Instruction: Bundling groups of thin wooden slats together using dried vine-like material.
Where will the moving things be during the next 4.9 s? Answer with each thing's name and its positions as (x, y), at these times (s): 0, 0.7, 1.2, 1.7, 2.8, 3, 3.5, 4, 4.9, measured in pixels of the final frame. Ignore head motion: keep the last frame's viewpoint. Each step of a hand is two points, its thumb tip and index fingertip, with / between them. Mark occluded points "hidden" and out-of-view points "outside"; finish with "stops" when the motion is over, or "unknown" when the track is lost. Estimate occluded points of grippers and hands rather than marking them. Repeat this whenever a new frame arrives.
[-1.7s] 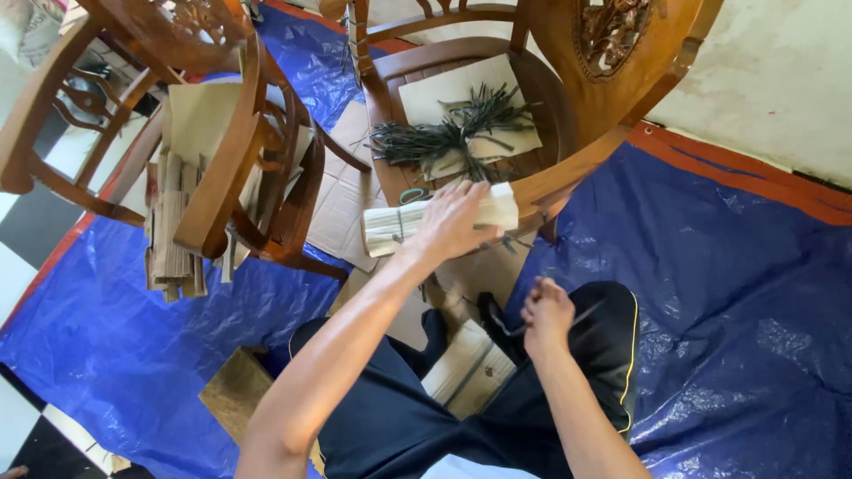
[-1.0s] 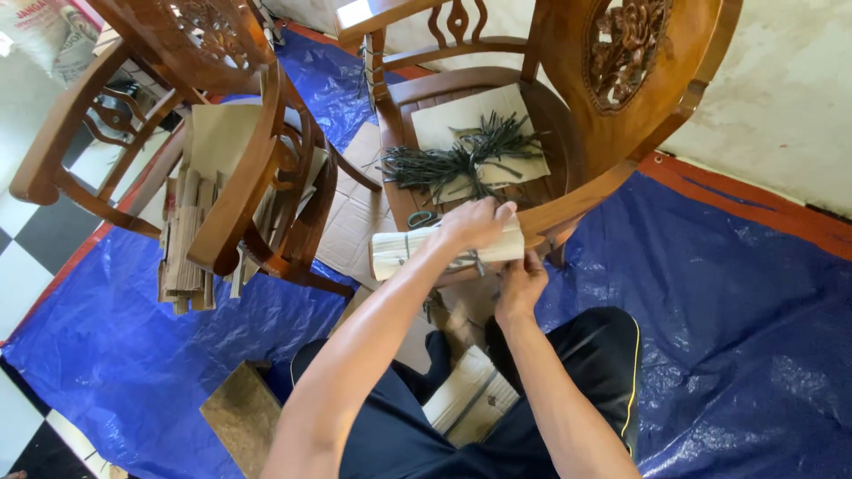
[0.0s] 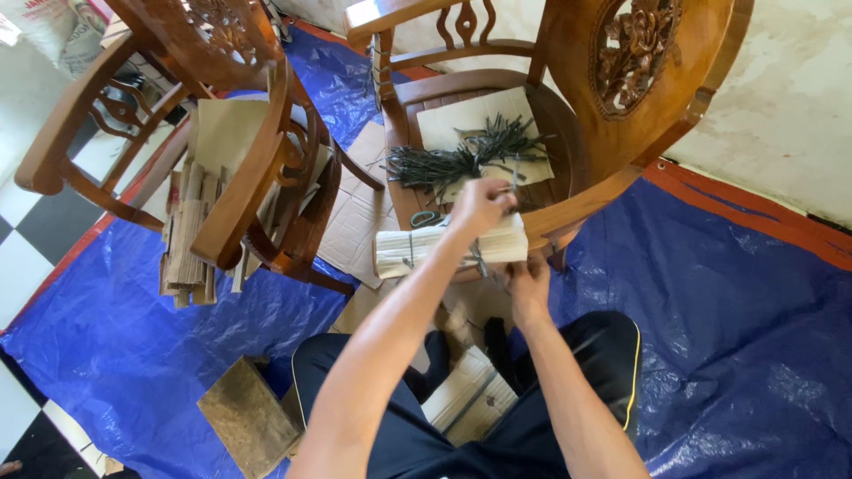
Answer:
single dark tying strip: (515, 186) (497, 233) (500, 247) (502, 238) (506, 243) (516, 246) (509, 245) (509, 244) (517, 236)
left hand: (510, 199)/(507, 188) (491, 221)/(491, 215) (496, 250)/(499, 246) (488, 253)/(496, 242) (519, 267)/(498, 248) (507, 268)/(496, 257) (505, 264)/(498, 254) (499, 267)/(492, 245) (504, 296)/(498, 282)
right hand: (514, 250)/(508, 256) (509, 288)/(505, 274) (518, 307)/(501, 292) (514, 245)/(513, 236) (521, 260)/(514, 249) (520, 262)/(519, 253) (511, 268)/(524, 264) (527, 274)/(513, 260) (522, 223)/(530, 221)

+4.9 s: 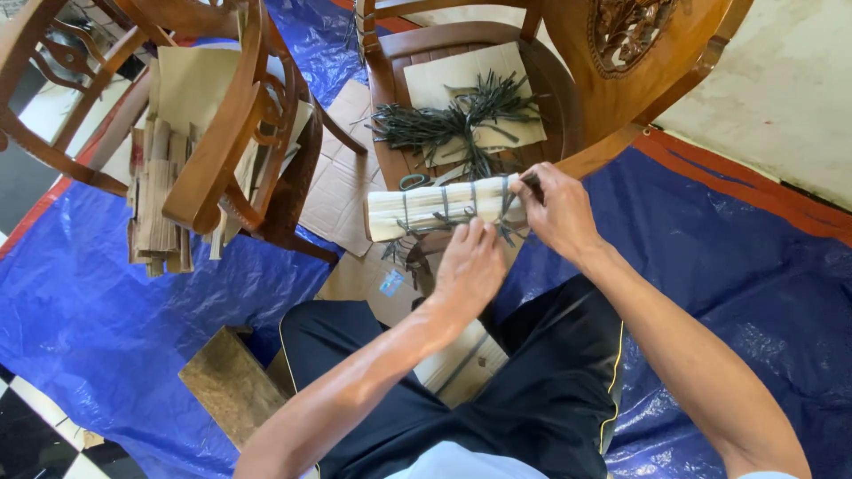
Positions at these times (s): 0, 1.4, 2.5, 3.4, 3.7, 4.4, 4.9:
left hand: (494, 262)/(487, 247) (496, 266)/(488, 264) (490, 208)/(496, 188) (501, 217)/(498, 188) (498, 208)/(500, 190) (496, 207)/(493, 196) (431, 159)/(436, 145)
right hand: (513, 186)/(521, 184) (510, 209)/(509, 207) (511, 207)/(510, 209) (515, 217)/(516, 204) (511, 216)/(513, 201) (513, 227)/(524, 219) (558, 151)/(560, 152)

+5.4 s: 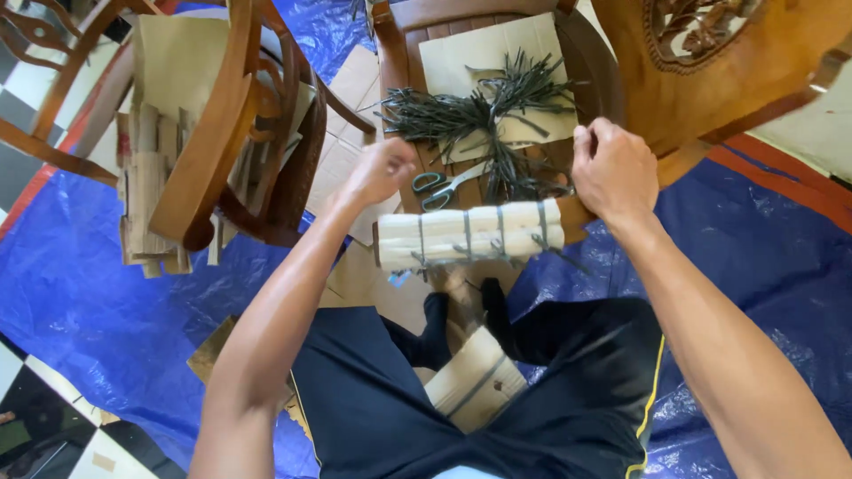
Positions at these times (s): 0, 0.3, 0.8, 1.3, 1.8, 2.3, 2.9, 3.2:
bunch of dark tying strips: (501, 109) (501, 109) (510, 110) (502, 84) (471, 91) (443, 98) (485, 102) (513, 109)
left hand: (410, 164)/(408, 157) (466, 150)/(473, 142) (489, 139)/(482, 138) (465, 95)/(435, 91) (465, 137)/(460, 126) (449, 139)/(437, 125) (472, 153)/(465, 133) (486, 157)/(477, 136)
right hand: (579, 128)/(588, 143) (569, 130)/(581, 145) (572, 133)/(581, 145) (581, 140)/(595, 150) (590, 136)/(598, 145) (589, 138)/(594, 149) (585, 142)/(593, 148) (585, 147)/(593, 152)

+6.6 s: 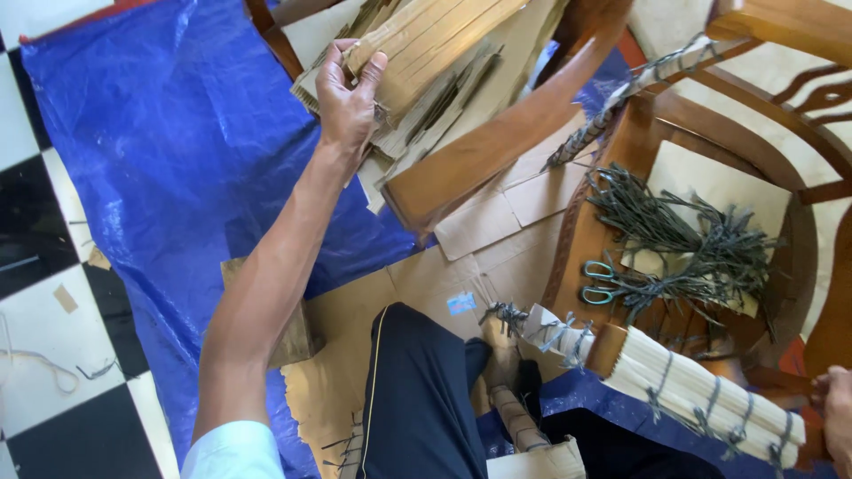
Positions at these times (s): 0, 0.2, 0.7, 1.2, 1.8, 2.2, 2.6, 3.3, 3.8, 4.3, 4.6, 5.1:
tan ribbed slat sheet: (433, 40) (527, 61) (751, 314) (837, 412) (828, 425) (839, 428) (808, 403) (795, 395) (787, 407) (766, 409) (755, 399) (757, 407)
left hand: (382, 53)/(370, 45) (461, 67)/(447, 52) (717, 295)/(707, 275) (831, 425)/(821, 383) (811, 454)/(838, 414) (800, 461)/(833, 413) (814, 464)/(814, 415) (785, 409)/(799, 387) (789, 439)/(798, 414) (666, 460)/(699, 377) (613, 394)/(655, 361) (630, 413)/(663, 365)
right hand: (834, 378)/(815, 390) (829, 375)/(815, 394) outside outside outside outside (828, 426)/(848, 416) (834, 414)/(851, 391) (810, 442)/(831, 422) (785, 446)/(822, 425) (781, 438)/(807, 417) (792, 442)/(811, 419)

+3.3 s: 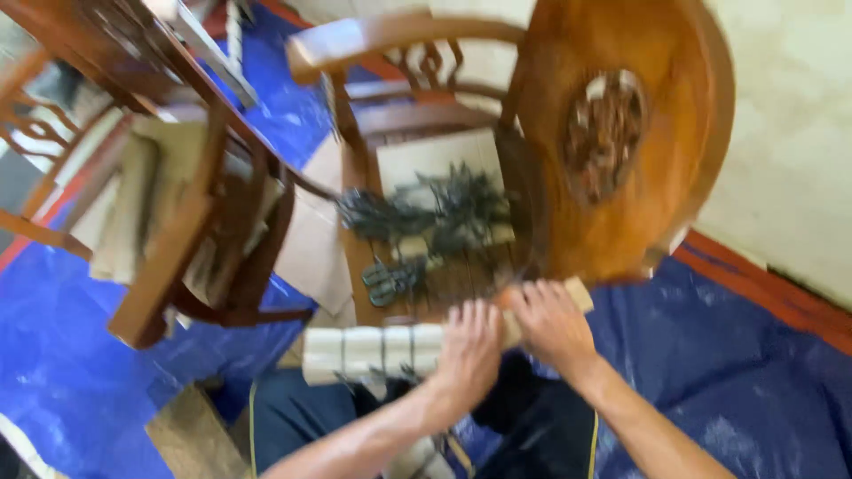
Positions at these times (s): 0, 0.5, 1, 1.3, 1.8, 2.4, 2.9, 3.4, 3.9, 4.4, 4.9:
bunch of dark tying strips: (459, 216) (459, 216) (459, 216) (459, 216) (459, 216) (459, 216) (459, 216) (435, 229) (429, 243) (452, 265) (458, 268)
tan ribbed slat sheet: (522, 317) (510, 344) (502, 362) (499, 354) (497, 361) (488, 359) (473, 363) (466, 351) (465, 363) (481, 370) (483, 376)
left hand: (490, 342)/(488, 319) (497, 366)/(485, 344) (386, 451)/(354, 376) (352, 415)/(343, 376) (355, 426)/(341, 379) (462, 393)/(443, 353) (455, 401)/(435, 361) (446, 389)/(426, 348) (452, 403)/(433, 361) (463, 402)/(437, 350) (441, 306)/(431, 297)
right hand: (526, 323)/(519, 300) (517, 358)/(508, 336) (505, 372)/(505, 342) (508, 365)/(504, 339) (506, 366)/(500, 341) (500, 345)/(496, 331) (441, 286)/(437, 270) (413, 279)/(402, 264) (426, 265)/(438, 252) (451, 299)/(469, 292) (450, 304)/(465, 287)

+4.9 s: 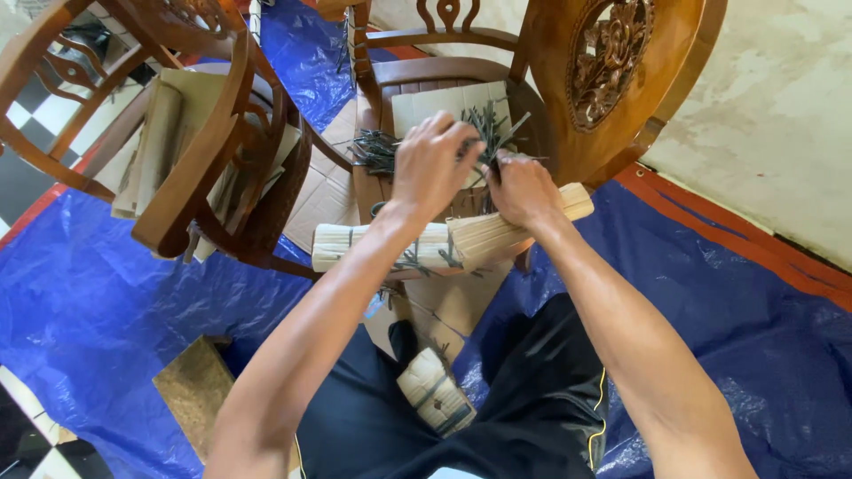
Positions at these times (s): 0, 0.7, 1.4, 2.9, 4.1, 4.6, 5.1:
bunch of dark tying strips: (490, 141) (487, 149) (465, 140) stops
tan ribbed slat sheet: (516, 226) (516, 226) (516, 226) (516, 206) stops
single dark tying strip: hidden (478, 107) (325, 32) (487, 190) (495, 188) (510, 182) (509, 187)
left hand: (480, 142)/(470, 135) (480, 113)/(470, 119) (329, 22)/(332, 25) (487, 233)/(483, 201) (495, 173)/(497, 164) (509, 182)/(510, 171) (501, 187)/(499, 182)
right hand: (482, 166)/(496, 158) (481, 171)/(492, 166) (488, 167)/(492, 132) (508, 221)/(501, 219) (513, 209)/(502, 231) (508, 207)/(506, 228) (525, 193)/(512, 191)

